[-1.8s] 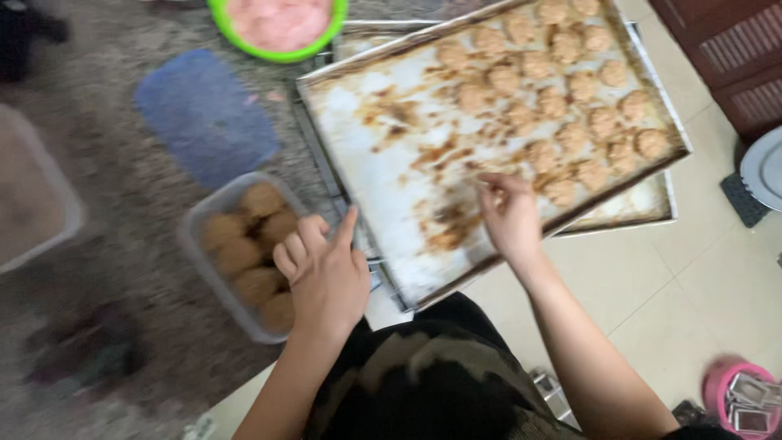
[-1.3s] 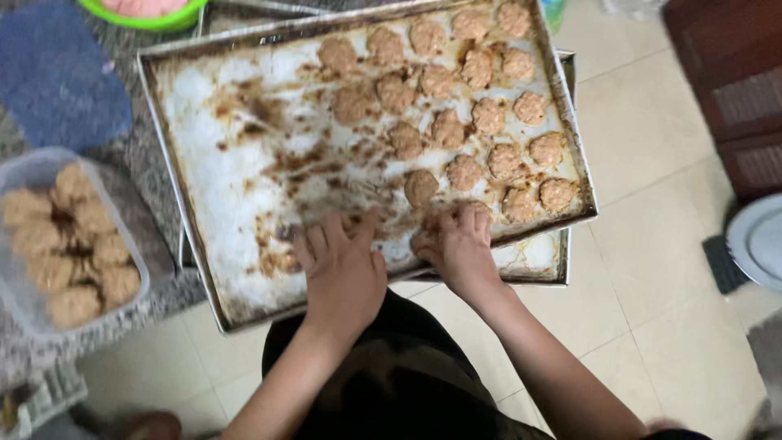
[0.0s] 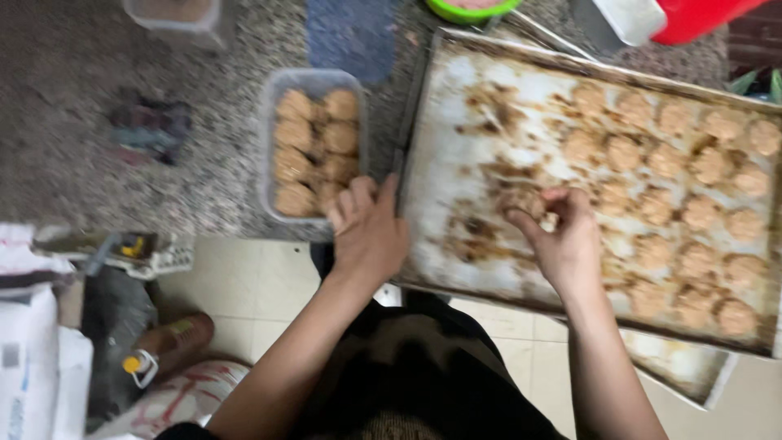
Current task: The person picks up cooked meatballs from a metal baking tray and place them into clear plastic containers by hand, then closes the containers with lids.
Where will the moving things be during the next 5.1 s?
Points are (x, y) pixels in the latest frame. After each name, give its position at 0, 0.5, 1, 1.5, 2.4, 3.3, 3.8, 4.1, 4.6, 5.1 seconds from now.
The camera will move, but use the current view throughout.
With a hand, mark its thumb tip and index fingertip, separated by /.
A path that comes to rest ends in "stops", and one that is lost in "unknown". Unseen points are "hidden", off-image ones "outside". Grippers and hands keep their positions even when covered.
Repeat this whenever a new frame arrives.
round brown meatball patty: (523, 200) (340, 162) (342, 171) (347, 150) hidden hidden hidden hidden hidden hidden
round brown meatball patty: (523, 207) (336, 168) (339, 177) hidden hidden hidden hidden hidden hidden hidden
round brown meatball patty: (648, 297) (648, 297) (648, 297) (648, 297) (648, 297) (623, 277) (652, 239) (644, 233) (615, 220) (351, 106)
round brown meatball patty: (654, 252) (654, 252) (654, 252) (654, 252) (654, 252) (654, 252) (654, 252) (649, 238) (619, 226) (340, 109)
left hand: (398, 221)/(386, 179) (279, 202)/(287, 160) (319, 192)/(330, 160) (317, 173)/(333, 136) (383, 189)/(417, 150) (558, 276)/(582, 231) (565, 275)/(580, 225) (552, 274)/(559, 223) (462, 233)/(462, 185) (300, 170)/(293, 125)
right hand: (513, 213)/(545, 198) (336, 174)/(364, 153) (347, 187)/(356, 170) (360, 153)/(365, 136) (484, 234)/(493, 220) (613, 290)/(649, 268) (643, 253)/(660, 226) (639, 245)/(656, 223) (601, 233)/(634, 222) (345, 118)/(375, 97)

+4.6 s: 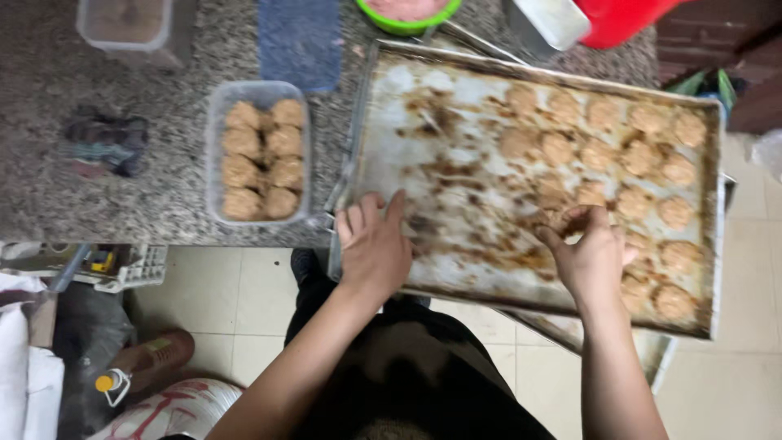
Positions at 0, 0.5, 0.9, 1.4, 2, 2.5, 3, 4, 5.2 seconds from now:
round brown meatball patty: (552, 221) (288, 121) (285, 119) (293, 120) (285, 112) (300, 105) (300, 105) (300, 105) hidden
round brown meatball patty: (552, 226) (277, 124) (268, 118) (268, 114) hidden hidden hidden hidden hidden
round brown meatball patty: (551, 192) (551, 192) (551, 192) (551, 192) (551, 192) (551, 192) (553, 192) (602, 195) (246, 119)
round brown meatball patty: (591, 196) (591, 196) (591, 196) (591, 196) (591, 196) (591, 196) (591, 196) (607, 199) (248, 124)
left hand: (400, 237)/(396, 191) (245, 183)/(237, 141) (252, 150)/(265, 120) (263, 144)/(277, 119) (259, 135)/(267, 101) (353, 187)/(372, 144) (452, 226)/(467, 185) (461, 221)/(468, 175) (229, 176)/(224, 140)
right hand: (540, 234)/(571, 222) (287, 133)/(313, 113) (292, 127)/(301, 118) (294, 137)/(315, 115) (283, 131)/(299, 118) (497, 203)/(514, 197) (543, 207)/(567, 196) (586, 204)/(613, 194) (248, 118)/(248, 107)

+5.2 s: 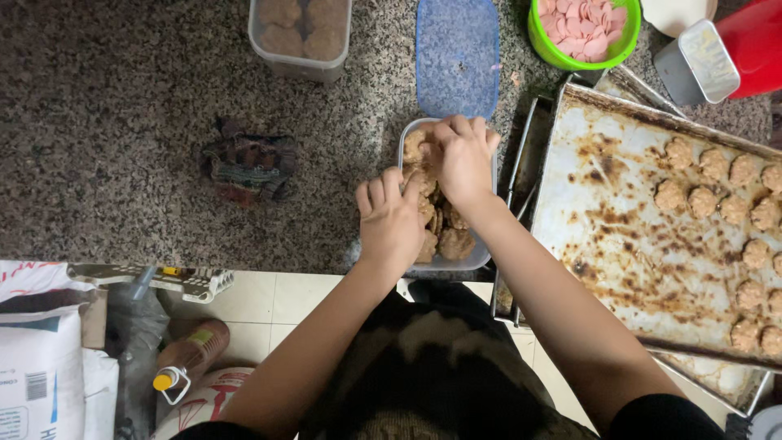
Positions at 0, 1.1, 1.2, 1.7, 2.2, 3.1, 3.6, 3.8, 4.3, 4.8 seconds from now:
round brown meatball patty: (670, 196) (670, 196) (670, 196) (659, 176) (679, 177) (556, 182) (426, 159) (419, 162) (424, 160) (448, 156)
round brown meatball patty: (701, 202) (701, 202) (701, 202) (701, 202) (679, 183) (554, 189) (428, 168) (424, 170) hidden hidden
left hand: (416, 211)/(416, 175) (496, 214)/(501, 172) (527, 228)/(540, 184) (599, 257)/(607, 216) (617, 268)/(622, 227) (455, 233)/(441, 192) (409, 211)/(404, 165) (415, 198)/(416, 162) (419, 195)/(425, 159) (478, 207)/(488, 165)
right hand: (426, 147)/(428, 134) (587, 210)/(587, 193) (626, 215)/(635, 199) (647, 187)/(678, 177) (674, 192)/(686, 186) (552, 196)/(567, 177) (429, 167)/(443, 147) (424, 173)/(433, 154) (434, 184)/(439, 159) (523, 203)/(529, 176)

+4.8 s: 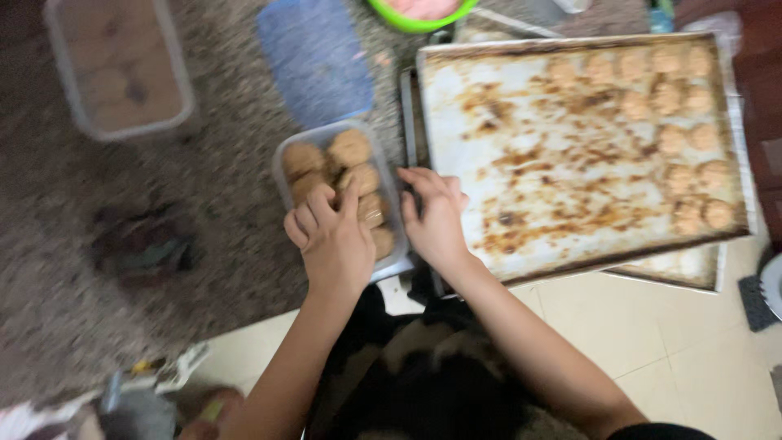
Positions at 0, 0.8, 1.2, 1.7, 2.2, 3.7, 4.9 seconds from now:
round brown meatball patty: (679, 178) (663, 171) (693, 164) (678, 164) (679, 164) (314, 228) hidden
round brown meatball patty: (712, 175) (712, 175) (706, 168) (688, 167) (688, 168) (311, 235) hidden
round brown meatball patty: (687, 218) (687, 218) (687, 218) (687, 218) (687, 218) (687, 218) (660, 190)
left hand: (361, 223)/(353, 182) (609, 214)/(620, 172) (616, 214)/(622, 174) (618, 215)/(620, 172) (599, 219)/(598, 178) (301, 262)/(296, 228) (608, 233)/(622, 193)
right hand: (408, 201)/(402, 174) (647, 178)/(660, 156) (687, 172)/(694, 165) (667, 175)/(681, 165) (673, 172)/(692, 157) (311, 233)/(321, 212) (642, 206)/(663, 203)

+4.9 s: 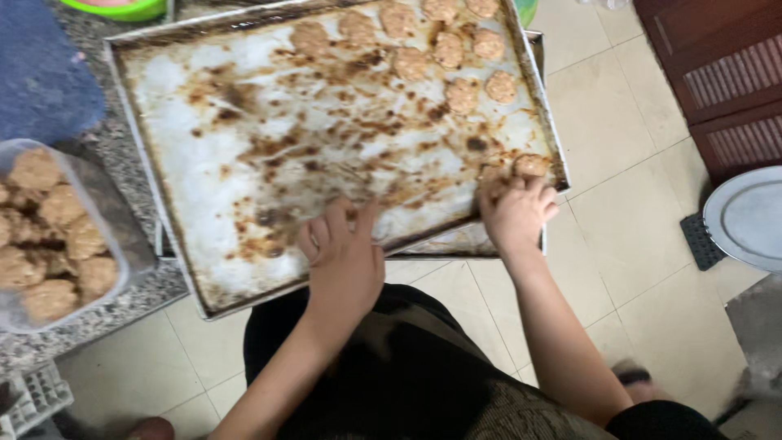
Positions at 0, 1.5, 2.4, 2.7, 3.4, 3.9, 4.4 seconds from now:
round brown meatball patty: (494, 175) (519, 183) (58, 295) outside (4, 319) hidden hidden
round brown meatball patty: (530, 167) (521, 189) (51, 303) (14, 319) (39, 298) hidden hidden
round brown meatball patty: (461, 95) (461, 95) (461, 95) (461, 95) (461, 95) (461, 95) (474, 87)
left hand: (373, 246)/(373, 200) (406, 242)/(405, 194) (9, 372)/outside (11, 349)/outside (12, 325)/outside (63, 275)/(37, 247) (271, 215)/(256, 177)
right hand: (480, 194)/(507, 187) (507, 192)/(526, 181) (71, 300)/(91, 270) (43, 317)/(51, 288) (104, 269)/(116, 249) (256, 204)/(264, 194) (478, 98)/(497, 91)

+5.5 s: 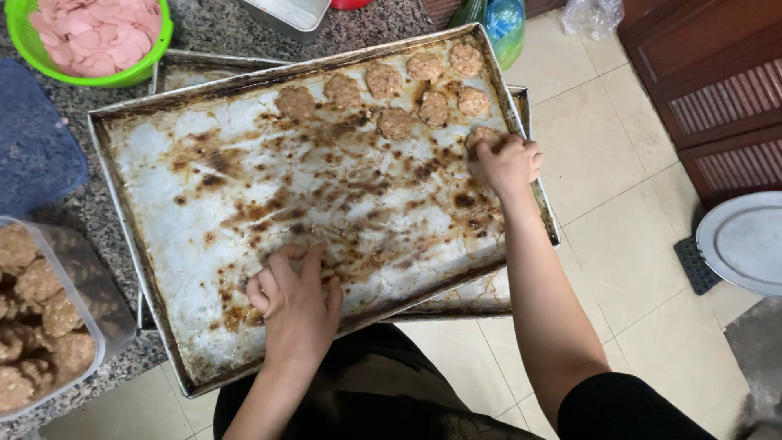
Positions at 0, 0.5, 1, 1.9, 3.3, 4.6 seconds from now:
round brown meatball patty: (484, 141) (481, 139) (231, 236) outside outside hidden
round brown meatball patty: (489, 145) (483, 145) (221, 249) outside outside hidden
round brown meatball patty: (395, 123) (395, 123) (395, 123) (395, 123) (395, 123) (403, 103)
left hand: (335, 282)/(318, 243) (330, 283)/(316, 246) (100, 317)/(65, 293) outside outside (271, 265)/(263, 224)
right hand: (479, 145)/(504, 140) (471, 152)/(493, 135) (242, 239)/(253, 219) (24, 289)/(41, 262) (13, 294)/(37, 281) (404, 108)/(422, 86)

